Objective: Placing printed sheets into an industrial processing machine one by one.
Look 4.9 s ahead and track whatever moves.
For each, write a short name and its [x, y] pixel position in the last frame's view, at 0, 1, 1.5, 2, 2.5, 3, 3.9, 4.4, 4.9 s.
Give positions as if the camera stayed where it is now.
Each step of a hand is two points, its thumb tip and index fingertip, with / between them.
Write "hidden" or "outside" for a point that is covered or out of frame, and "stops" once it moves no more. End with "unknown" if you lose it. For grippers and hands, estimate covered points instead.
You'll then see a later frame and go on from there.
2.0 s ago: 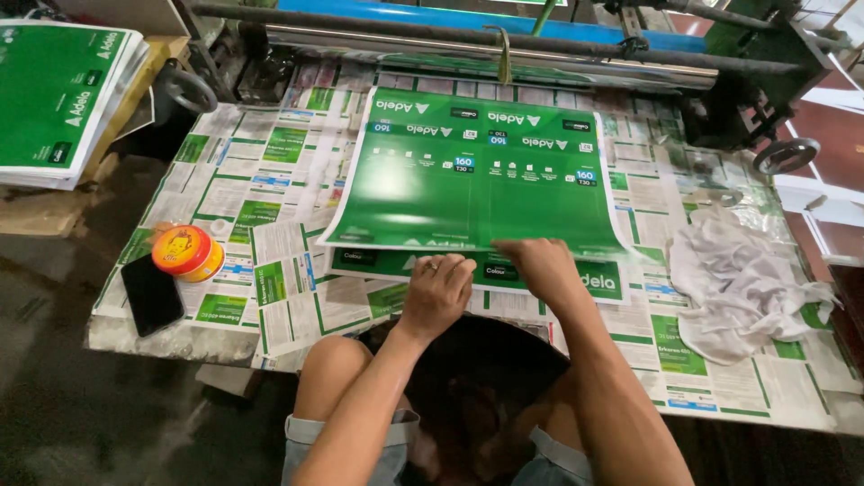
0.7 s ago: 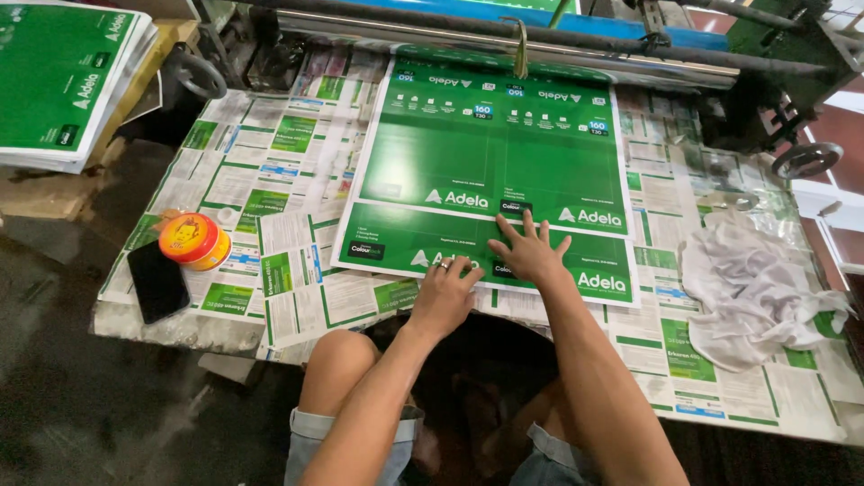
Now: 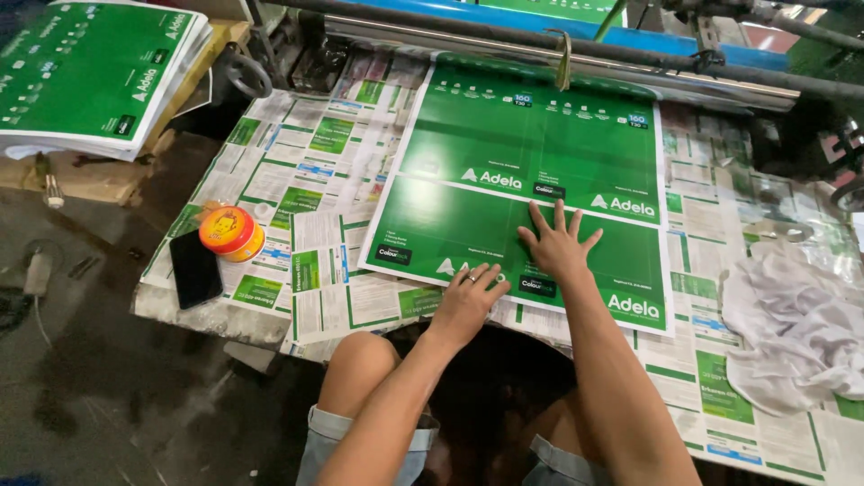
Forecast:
green printed Adela sheet: [537, 124] [545, 85] [545, 85] hidden hidden hidden hidden hidden hidden
green printed Adela sheet: [513, 243] [536, 189] [534, 174] [539, 160] [537, 143] [533, 133] [554, 101] [554, 101] hidden
left hand: [488, 297]/[505, 283] [503, 311]/[514, 286] [503, 310]/[513, 287] [501, 311]/[511, 285] [499, 309]/[512, 284] [500, 309]/[512, 287] [653, 378]/[636, 359] [678, 447]/[678, 417] outside/[700, 474]
right hand: [520, 230]/[532, 203] [556, 263]/[544, 244] [527, 301]/[529, 265] [523, 287]/[532, 245] [515, 264]/[529, 229] [516, 237]/[529, 207] [527, 246]/[542, 218] [528, 260]/[545, 230] [529, 322]/[522, 249]

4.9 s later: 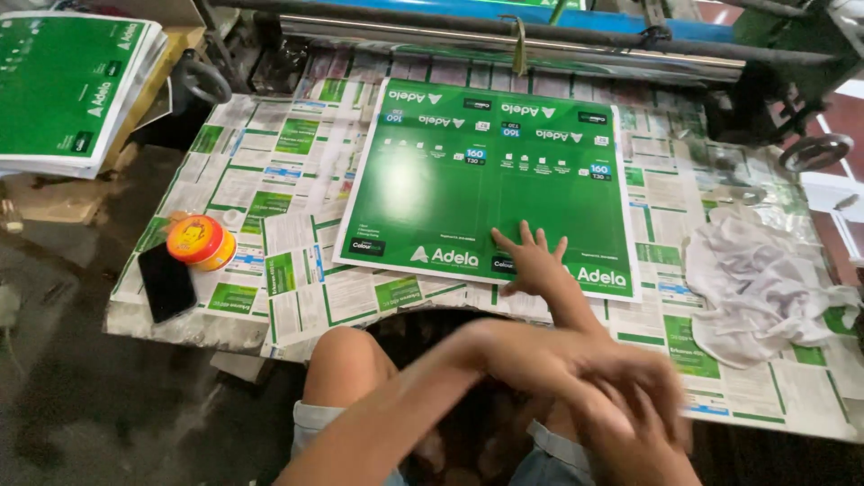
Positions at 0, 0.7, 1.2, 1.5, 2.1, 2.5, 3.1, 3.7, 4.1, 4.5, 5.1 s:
green printed Adela sheet: [493, 175] [495, 149] [499, 142] [499, 127] [501, 121] [495, 109] [494, 77] [494, 77] hidden hidden hidden
green printed Adela sheet: hidden [484, 247] [484, 247] [484, 247] [484, 247] [484, 247] [489, 194] [465, 145] [479, 154] [480, 140] [480, 131]
left hand: [615, 438]/[649, 422] [494, 320]/[486, 265] [490, 320]/[486, 263] [488, 319]/[485, 262] [489, 315]/[485, 263] [486, 297]/[484, 267] [466, 263]/[471, 263] [470, 297]/[482, 271] [470, 288]/[480, 268] stops
right hand: [506, 301]/[496, 230] [516, 260]/[507, 236] [488, 284]/[497, 233] [491, 249]/[499, 216] [489, 230]/[499, 201] [489, 212]/[499, 182] [493, 287]/[499, 235] [534, 218]/[522, 200] [508, 272]/[507, 234] [494, 269]/[506, 228] [495, 241]/[506, 217]

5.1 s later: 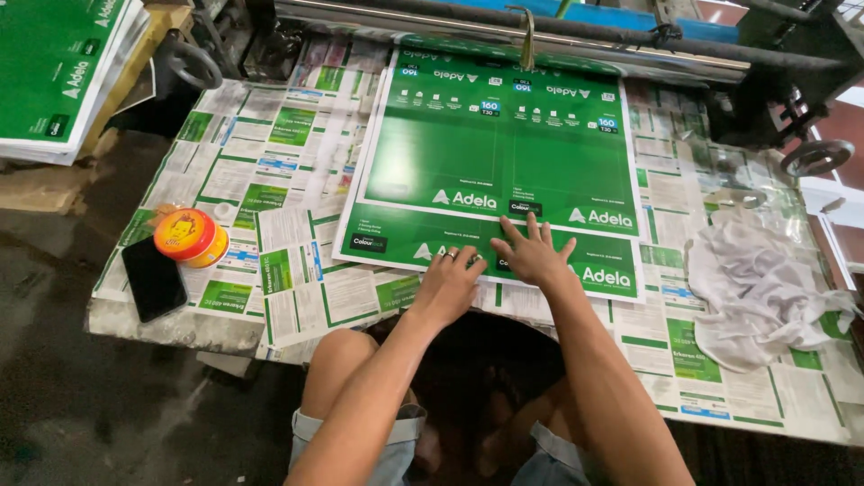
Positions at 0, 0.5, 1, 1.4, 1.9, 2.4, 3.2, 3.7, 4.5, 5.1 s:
green printed Adela sheet: [505, 132] [512, 119] [538, 78] [538, 78] [538, 78] [538, 78] hidden hidden hidden hidden
green printed Adela sheet: [489, 250] [489, 250] [489, 250] [501, 201] [523, 153] [510, 154] [514, 135] [514, 124] [532, 82] [532, 82]
green printed Adela sheet: hidden hidden hidden hidden [499, 251] [499, 251] [499, 251] [499, 251] [499, 251] [520, 173]
left hand: [474, 288]/[483, 265] [472, 282]/[483, 263] [472, 280]/[481, 261] [468, 270]/[479, 263] [485, 294]/[496, 266] [479, 282]/[488, 272] [477, 281]/[488, 272] [477, 276]/[486, 269] [470, 279]/[487, 265] [490, 281]/[507, 264]
right hand: [493, 243]/[503, 218] [493, 231]/[504, 206] [492, 215]/[504, 188] [490, 287]/[496, 225] [537, 214]/[528, 195] [505, 276]/[506, 241] [490, 251]/[500, 221] [491, 236]/[501, 208] [494, 224]/[506, 195] [533, 236]/[518, 223]

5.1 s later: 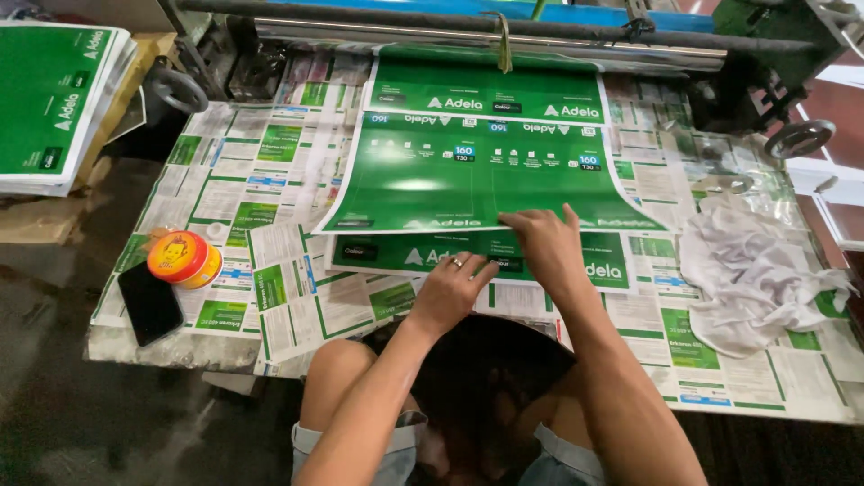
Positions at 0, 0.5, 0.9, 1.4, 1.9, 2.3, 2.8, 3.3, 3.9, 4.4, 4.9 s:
green printed Adela sheet: [486, 173] [487, 159] [488, 150] [485, 131] [479, 123] [473, 117] [483, 88] [483, 88] [483, 88] hidden hidden
green printed Adela sheet: [481, 257] [481, 257] [481, 257] [481, 257] [481, 257] [481, 257] [481, 257] [483, 184] [484, 160] [483, 146] [482, 133]
left hand: [476, 280]/[491, 263] [471, 287]/[478, 278] [471, 286]/[476, 276] [468, 282]/[476, 277] [468, 279]/[475, 276] [464, 278]/[474, 272] [463, 274]/[475, 263] [468, 259]/[478, 249] [466, 279]/[469, 277] stops
right hand: [515, 233]/[500, 222] [508, 258]/[501, 231] [508, 280]/[494, 239] [493, 245]/[493, 215] [482, 234]/[492, 206] [475, 222]/[489, 193] [474, 221]/[494, 190] [510, 257]/[494, 243] [498, 262]/[492, 238] [475, 274]/[479, 235] [478, 247]/[481, 218]

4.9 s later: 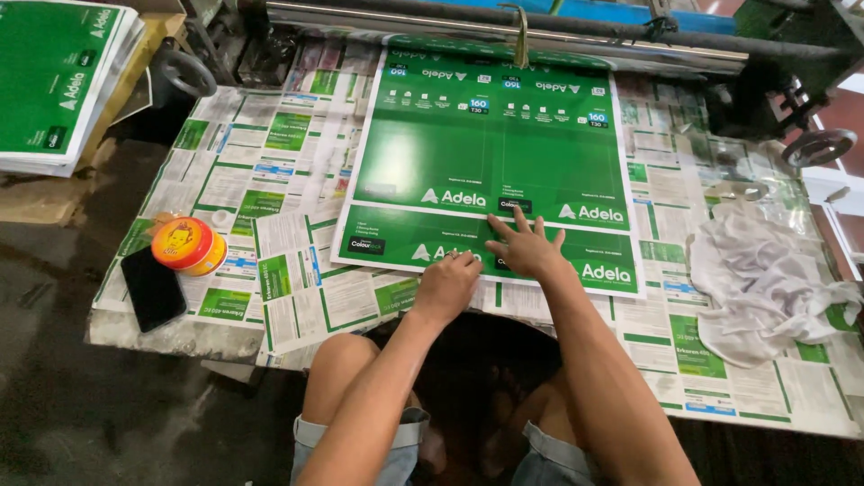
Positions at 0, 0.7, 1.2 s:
green printed Adela sheet: [495, 130] [493, 123] [497, 107]
right hand: [486, 246]/[490, 216] [484, 222]/[488, 194] [487, 218]/[496, 189]

